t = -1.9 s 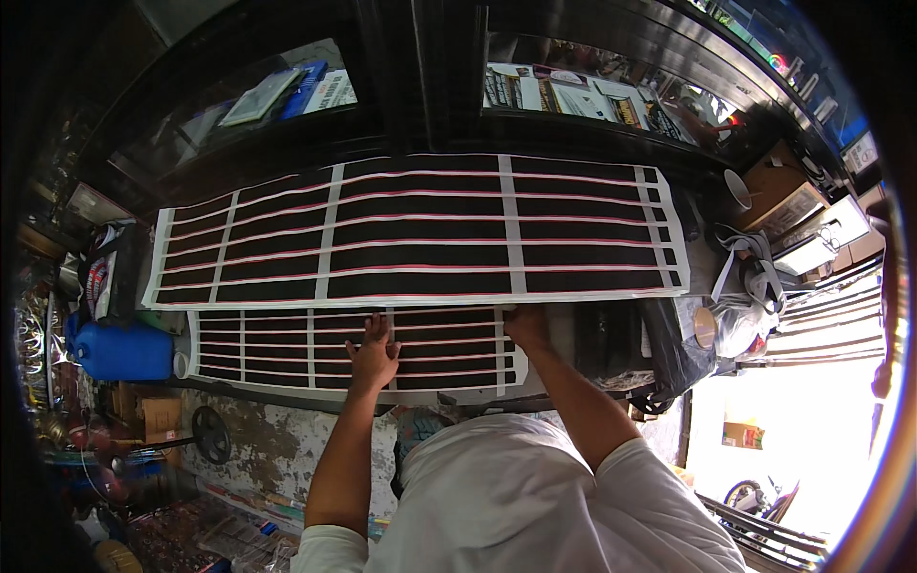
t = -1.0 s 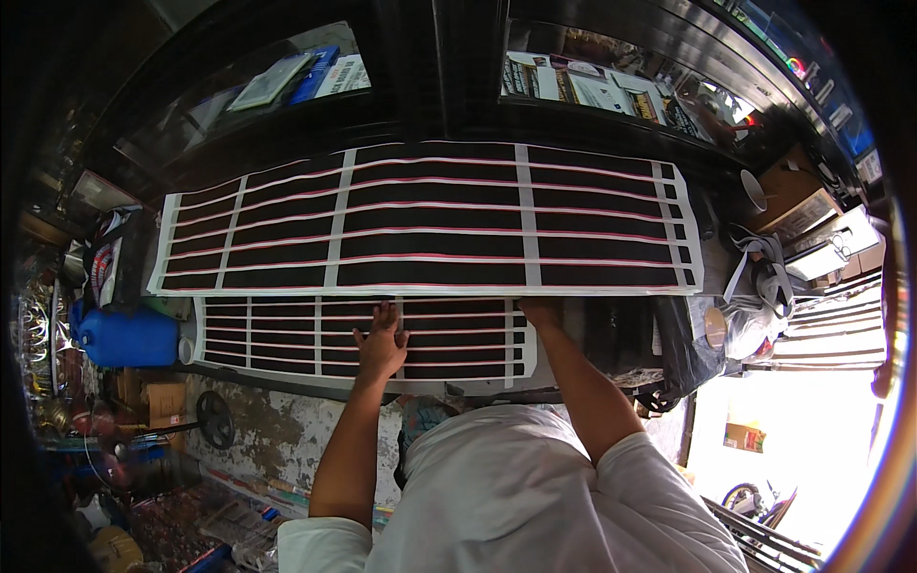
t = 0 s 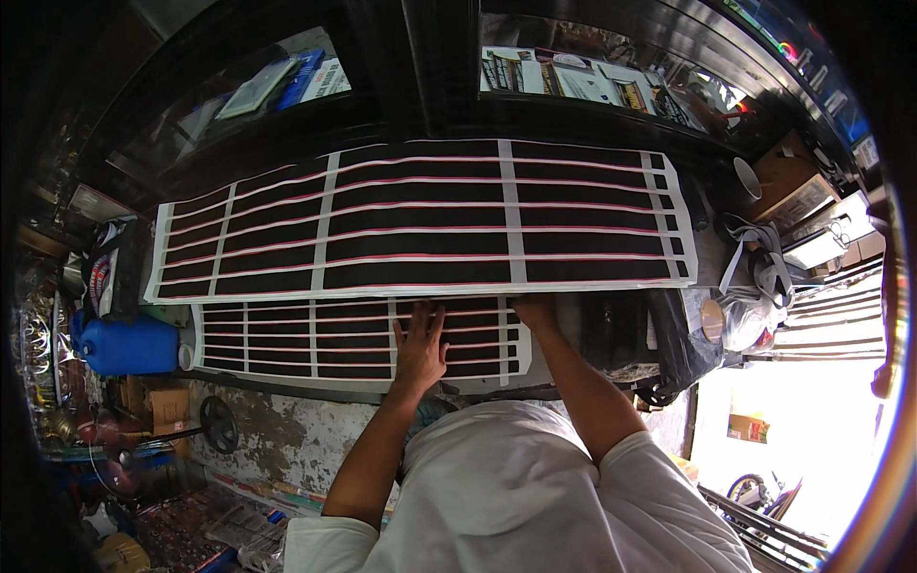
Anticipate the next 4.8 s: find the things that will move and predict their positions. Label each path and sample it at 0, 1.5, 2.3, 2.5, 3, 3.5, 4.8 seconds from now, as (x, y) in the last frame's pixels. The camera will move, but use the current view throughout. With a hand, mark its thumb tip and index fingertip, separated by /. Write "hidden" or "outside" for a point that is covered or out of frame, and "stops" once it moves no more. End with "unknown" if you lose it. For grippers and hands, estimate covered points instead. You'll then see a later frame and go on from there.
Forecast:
left hand: (443, 343)/(440, 307) (462, 342)/(448, 314) (493, 335)/(489, 307) (493, 336)/(490, 309) (479, 330)/(474, 301) (401, 321)/(387, 295) (399, 323)/(386, 297)
right hand: (514, 293)/(517, 278) (517, 310)/(513, 300) (504, 317)/(495, 304) (515, 314)/(505, 300) (523, 304)/(519, 293) (510, 292)/(517, 280) (514, 305)/(510, 287)

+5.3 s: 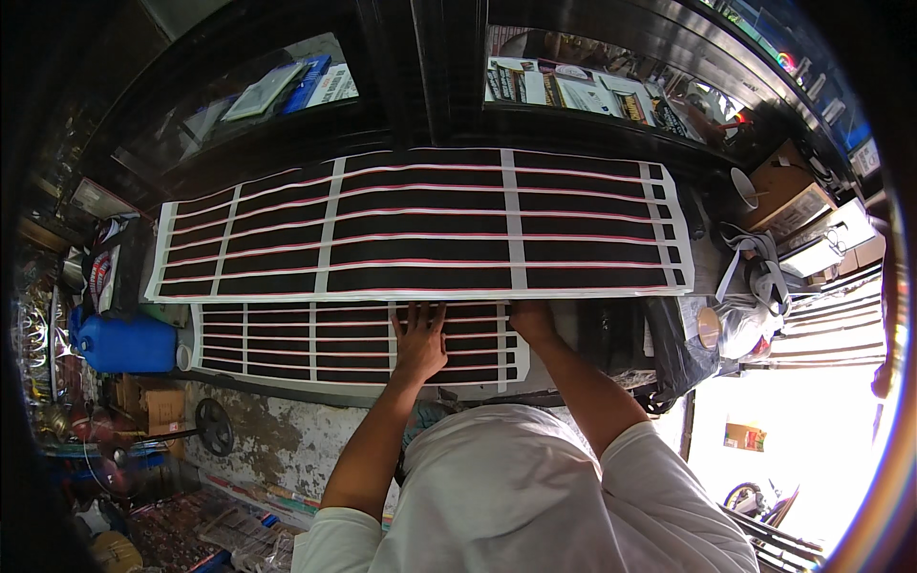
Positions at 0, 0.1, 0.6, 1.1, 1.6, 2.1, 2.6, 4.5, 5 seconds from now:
left hand: (439, 336)/(440, 304) (440, 335)/(442, 302) (482, 339)/(474, 297) (496, 340)/(488, 313) (493, 340)/(484, 306) (493, 338)/(489, 296) (461, 380)/(457, 344) (459, 381)/(457, 351) (487, 376)/(477, 341)
right hand: (514, 308)/(512, 289) (515, 308)/(513, 289) (515, 310)/(513, 284) (502, 300)/(502, 281) (509, 307)/(504, 287) (534, 324)/(539, 318) (507, 342)/(517, 337) (506, 331)/(511, 327) (510, 359)/(518, 353)

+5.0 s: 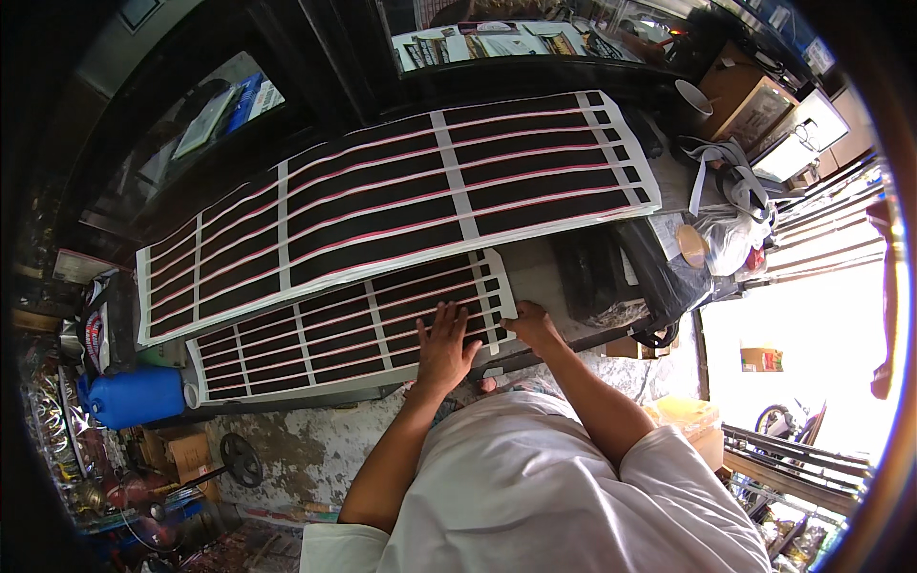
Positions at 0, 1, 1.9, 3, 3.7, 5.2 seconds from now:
long black sheet with pink and white stripes: (330, 334) (330, 334) (330, 334) (320, 342) (332, 353) (309, 205)
left hand: (479, 344)/(461, 311) (488, 336)/(487, 319) (393, 421)/(384, 411) (236, 397)/(237, 396) (227, 368)/(228, 372) (136, 320)/(142, 312)
right hand: (500, 323)/(507, 315) (492, 292)/(499, 274) (470, 269)/(476, 253) (522, 328)/(530, 318) (533, 343)/(543, 341) (695, 160)/(691, 160)

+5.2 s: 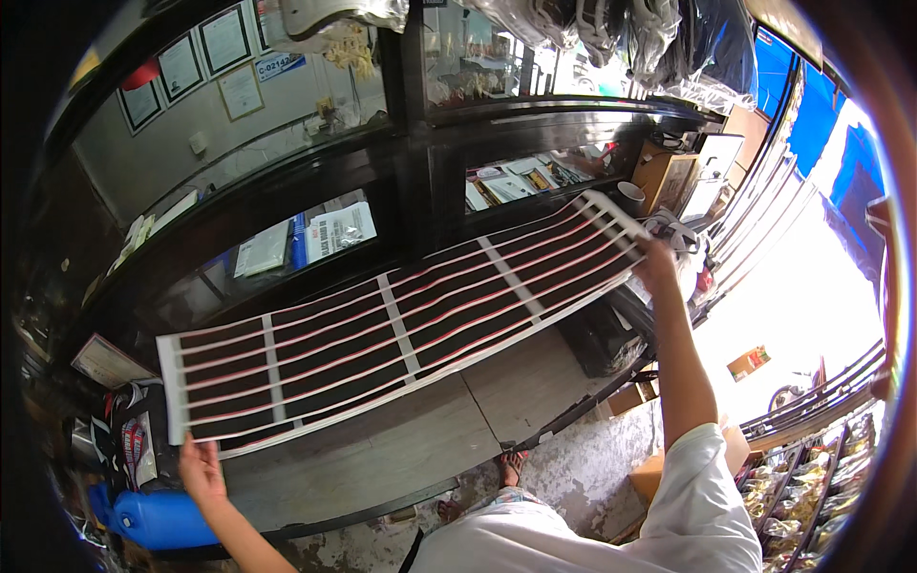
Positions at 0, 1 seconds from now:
left hand: (184, 436)/(189, 430) (273, 419)/(243, 399)
right hand: (643, 234)/(641, 235) (429, 313)/(425, 276)

